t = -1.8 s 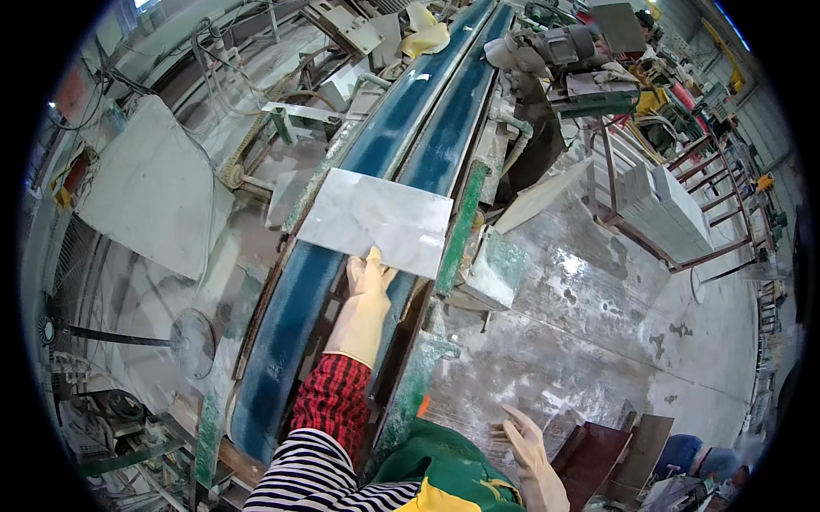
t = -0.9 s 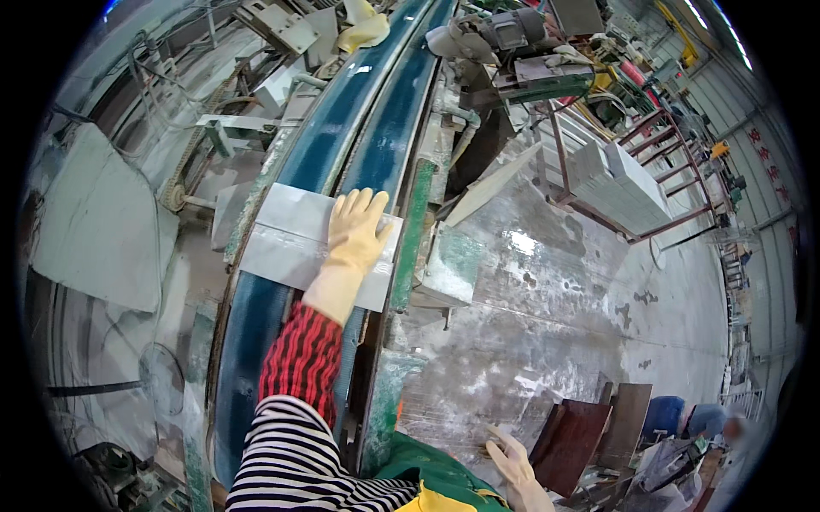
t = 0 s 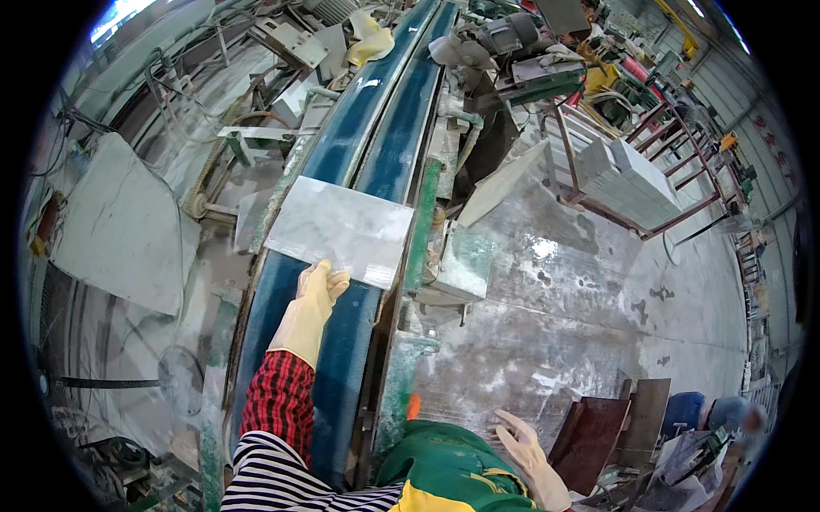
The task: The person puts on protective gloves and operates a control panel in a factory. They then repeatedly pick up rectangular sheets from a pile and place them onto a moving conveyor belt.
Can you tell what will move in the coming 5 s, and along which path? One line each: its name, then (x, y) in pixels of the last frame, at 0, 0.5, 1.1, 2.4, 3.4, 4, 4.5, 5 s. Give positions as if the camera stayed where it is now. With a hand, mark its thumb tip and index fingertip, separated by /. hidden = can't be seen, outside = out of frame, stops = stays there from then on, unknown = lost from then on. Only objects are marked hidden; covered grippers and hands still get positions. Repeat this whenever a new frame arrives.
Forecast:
white marble tile: (348, 211) (352, 213) (345, 212) (368, 153) stops
white marble tile: (333, 250) (337, 254) (331, 254) (359, 182) stops
white marble tile: hidden hidden hidden outside outside outside (594, 408) (561, 359)
left hand: (330, 260)/(334, 265) (354, 199)/(351, 188) (337, 193)/(335, 178) (355, 193)/(357, 197) (542, 376)/(541, 382) (564, 441)/(559, 444) (549, 378)/(540, 368) (539, 319)/(541, 315)
right hand: (498, 429)/(497, 414) (509, 439)/(513, 422) (512, 466)/(518, 452) (512, 477)/(520, 464) outside outside (547, 429)/(574, 398) (564, 319)/(566, 293)

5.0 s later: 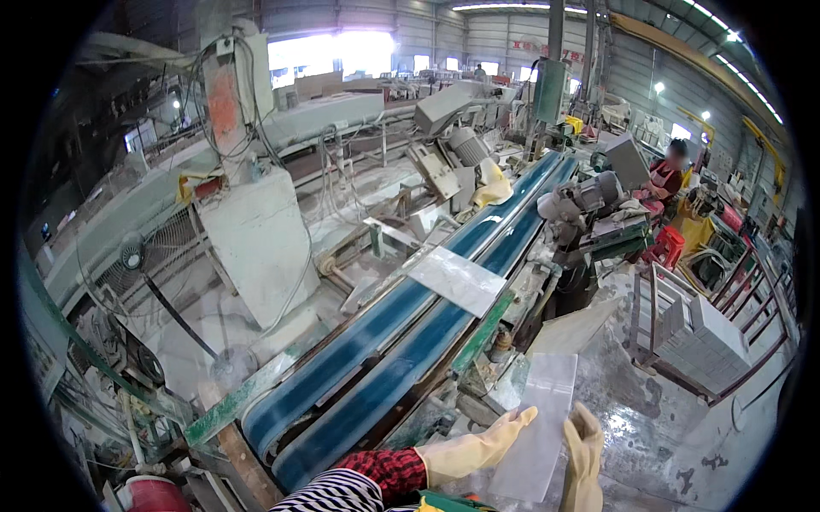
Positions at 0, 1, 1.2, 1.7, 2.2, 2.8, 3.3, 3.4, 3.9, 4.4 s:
white marble tile: (466, 273) (466, 273) (466, 273) (466, 273) (466, 273) (466, 273) (474, 263) (476, 260) (491, 242) (498, 235)
white marble tile: (448, 291) (448, 291) (448, 291) (448, 291) (448, 291) (448, 291) (460, 281) (462, 277) (482, 255) (489, 247)
white marble tile: (536, 425) (566, 392) (552, 381) (518, 321) (437, 304) (435, 304) (442, 300) (445, 296) (470, 271) (477, 264)
left hand: (540, 409)/(548, 415) (539, 362)/(539, 362) (518, 328)/(519, 328) (511, 356)/(519, 348) (425, 321)/(420, 322) (421, 315)/(417, 318) (429, 305)/(424, 301) (433, 300)/(428, 297) (464, 274)/(459, 272) (459, 269)/(455, 272)
right hand: (567, 422)/(577, 404) (575, 429)/(570, 412) (567, 420)/(565, 404) (536, 368)/(542, 357) (523, 363)/(527, 354) (534, 402)/(534, 398) (524, 412)/(523, 409) (523, 412)/(523, 409) (526, 415)/(527, 412) (521, 424)/(524, 422)

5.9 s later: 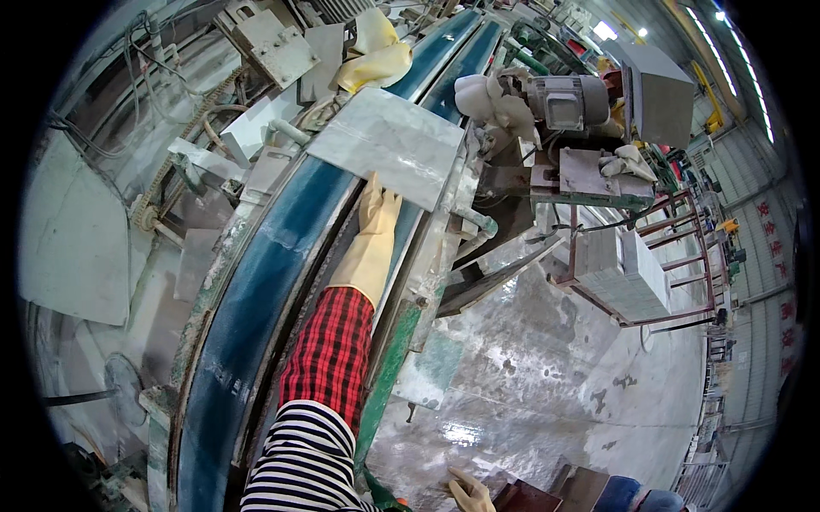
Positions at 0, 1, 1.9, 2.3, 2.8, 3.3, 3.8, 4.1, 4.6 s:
white marble tile: (404, 123) (409, 107) stops
left hand: (391, 185)/(378, 167) (395, 201)/(404, 188) outside outside outside outside outside outside outside
right hand: (449, 486)/(449, 471) (439, 494)/(441, 483) outside outside outside outside outside outside outside

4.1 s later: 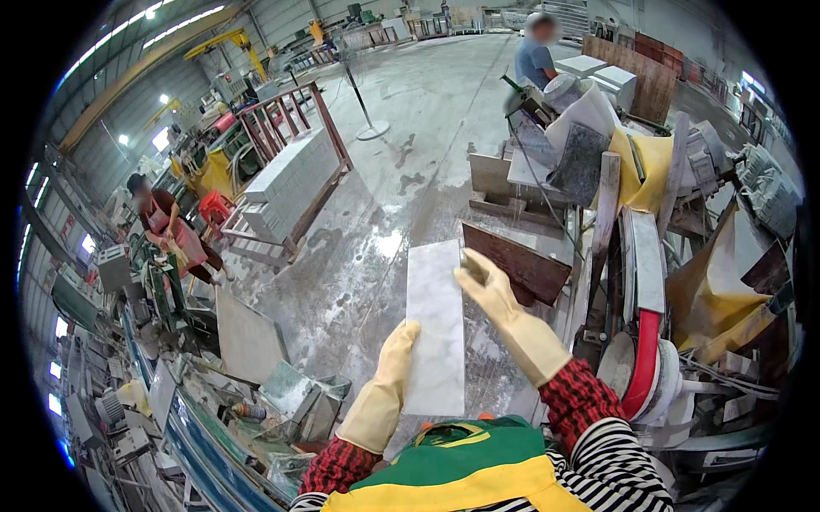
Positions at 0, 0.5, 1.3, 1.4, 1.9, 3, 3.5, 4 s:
white marble tile: (434, 328) (453, 313) (398, 304) (405, 304) (428, 337) (295, 391) (211, 463) (219, 473)
left hand: (415, 325)/(431, 319) (432, 312)/(448, 309) (392, 303)/(407, 296) (399, 303)/(412, 294) (399, 275)/(398, 264) (314, 388)/(318, 377) (226, 468)/(224, 465) (229, 477)/(228, 480)
right hand: (456, 278)/(465, 253) (476, 250)/(484, 217) (448, 359)/(453, 317) (452, 335)/(451, 307) (469, 342)/(462, 326) (345, 355)/(337, 350) (353, 350)/(358, 346) (337, 374)/(341, 370)

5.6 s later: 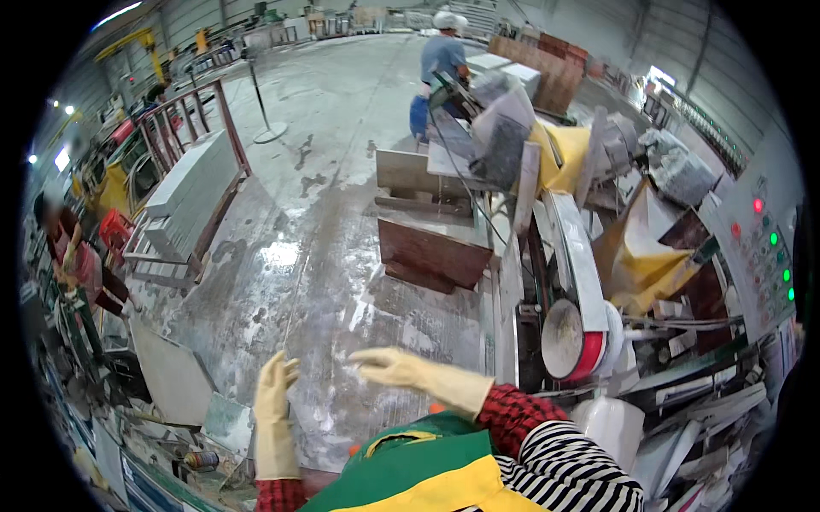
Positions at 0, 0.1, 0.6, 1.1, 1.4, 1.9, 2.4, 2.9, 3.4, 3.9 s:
white marble tile: (588, 292) (588, 292) (527, 304) (438, 317) (375, 323) (204, 458) (185, 483) (186, 458) (200, 442) (224, 401)
left hand: (274, 366)/(278, 360) (319, 353)/(323, 349) (396, 359)/(391, 353) (408, 349)/(411, 345) (393, 321)/(386, 318) (232, 427)/(243, 411) (219, 456)/(222, 439) (218, 440)/(223, 426) (186, 404)/(186, 393) (270, 403)/(259, 387)
right hand: (366, 376)/(355, 361) (410, 354)/(402, 337) (590, 313)/(591, 297) (556, 306)/(562, 286) (408, 353)/(399, 323) (251, 418)/(219, 377) (173, 402)/(164, 373) (243, 439)/(237, 421) (262, 421)/(260, 406) (278, 388)/(275, 381)

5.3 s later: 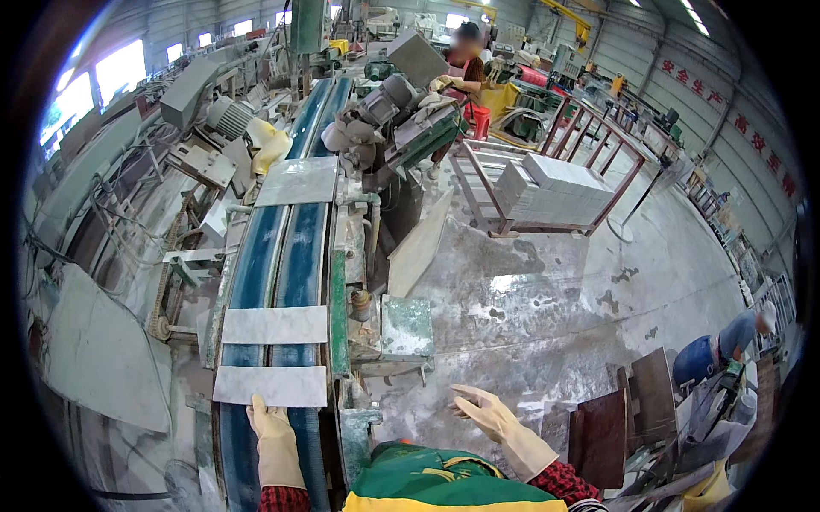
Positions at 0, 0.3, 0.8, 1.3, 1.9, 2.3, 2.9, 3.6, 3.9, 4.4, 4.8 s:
white marble tile: (302, 168) (302, 168) (302, 168) (302, 168) (302, 168) (302, 168) (302, 168) (304, 170) (305, 166) (321, 164) (321, 164)
white marble tile: (299, 180) (299, 180) (299, 180) (299, 180) (299, 180) (299, 180) (299, 180) (301, 182) (303, 178) (316, 177) (316, 177)
white marble tile: (295, 196) (295, 196) (295, 196) (295, 196) (295, 196) (295, 196) (295, 196) (298, 196) (301, 192) (311, 192) (311, 192)
white marble tile: (274, 325) (274, 325) (274, 325) (276, 327) (281, 303) (286, 270) (292, 233) (297, 214) (298, 211) (307, 211) (307, 211)
white marble tile: (270, 385) (269, 384) (272, 367) (276, 363) (281, 337) (285, 301) (291, 259) (295, 239) (295, 234) (302, 234) (302, 234)
left hand: (255, 394)/(252, 389) (259, 389)/(255, 382) (267, 372)/(257, 365) (272, 368)/(256, 362) (278, 344)/(262, 341) (283, 306)/(268, 304) (288, 261)/(278, 261) (291, 242)/(285, 246) (292, 243)/(287, 243) (418, 302)/(427, 288) (546, 354)/(540, 335)
right hand: (457, 402)/(455, 389) (443, 393)/(437, 378) (473, 421)/(468, 408) (466, 418)/(462, 405) (463, 414)/(459, 400) (468, 405)/(466, 395) (382, 325)/(364, 286) (466, 411)/(467, 399) (463, 418)/(461, 405) (473, 407)/(468, 401) (504, 416)/(506, 424)

